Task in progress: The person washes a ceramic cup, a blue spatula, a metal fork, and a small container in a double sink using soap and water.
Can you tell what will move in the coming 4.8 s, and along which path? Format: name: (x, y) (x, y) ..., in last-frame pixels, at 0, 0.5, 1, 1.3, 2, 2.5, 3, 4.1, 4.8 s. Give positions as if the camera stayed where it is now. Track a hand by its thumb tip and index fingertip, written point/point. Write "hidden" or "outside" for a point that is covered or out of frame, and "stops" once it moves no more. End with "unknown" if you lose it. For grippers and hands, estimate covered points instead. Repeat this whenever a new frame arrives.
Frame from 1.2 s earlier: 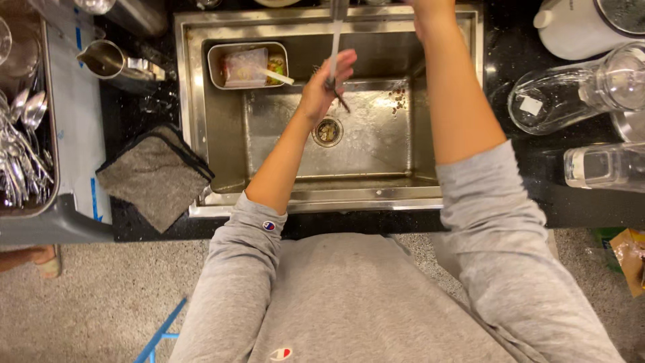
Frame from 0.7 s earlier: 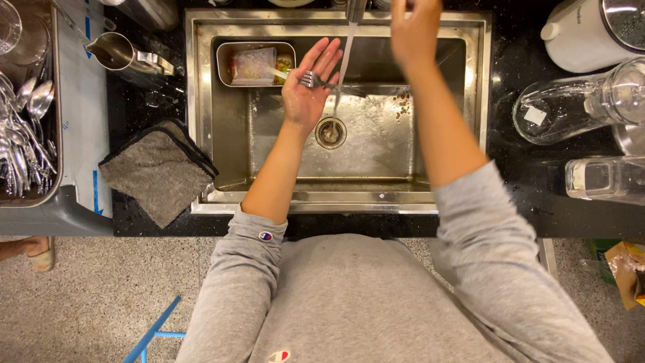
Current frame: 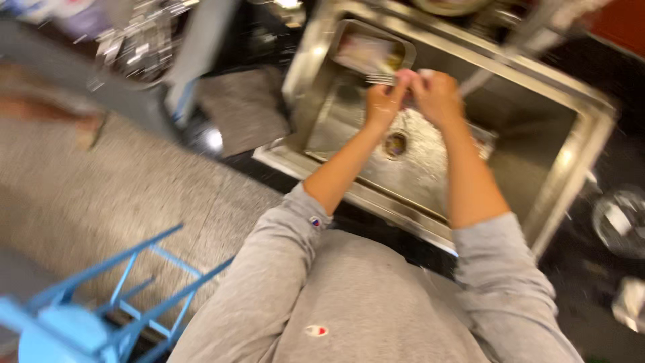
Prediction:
metal fork: (395, 81) (439, 96) (416, 98) (402, 90) (462, 110) (411, 77) (323, 43) (458, 124) (434, 70)
left hand: (404, 78)/(405, 80) (443, 81)/(435, 92) (413, 73)/(412, 82) (398, 77)/(393, 75) (489, 67)/(485, 69) (391, 56)/(392, 57) (326, 48)/(329, 46) (506, 81)/(504, 80) (427, 65)/(431, 63)
right hand: (413, 74)/(420, 85) (447, 83)/(433, 106) (425, 111)/(423, 123) (418, 105)/(419, 119) (465, 117)/(459, 116) (422, 88)/(421, 96) (430, 70)/(429, 97) (476, 101)/(457, 113) (439, 73)/(438, 90)

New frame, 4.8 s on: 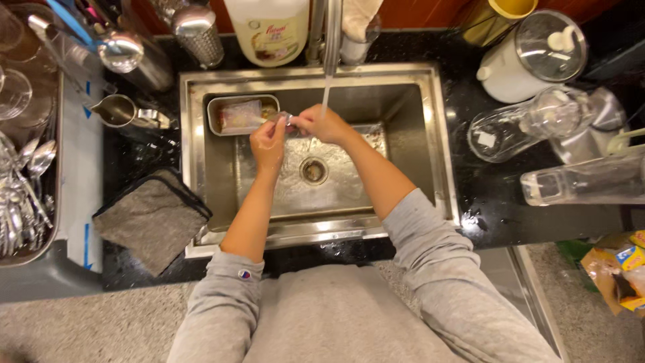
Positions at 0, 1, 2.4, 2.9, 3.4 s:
left hand: (283, 120)/(285, 117) (263, 118)/(266, 121) unknown
right hand: (295, 122)/(303, 132) (292, 127)/(297, 137) (262, 194)/(245, 170) (199, 192)/(198, 182) (244, 175)/(240, 155)

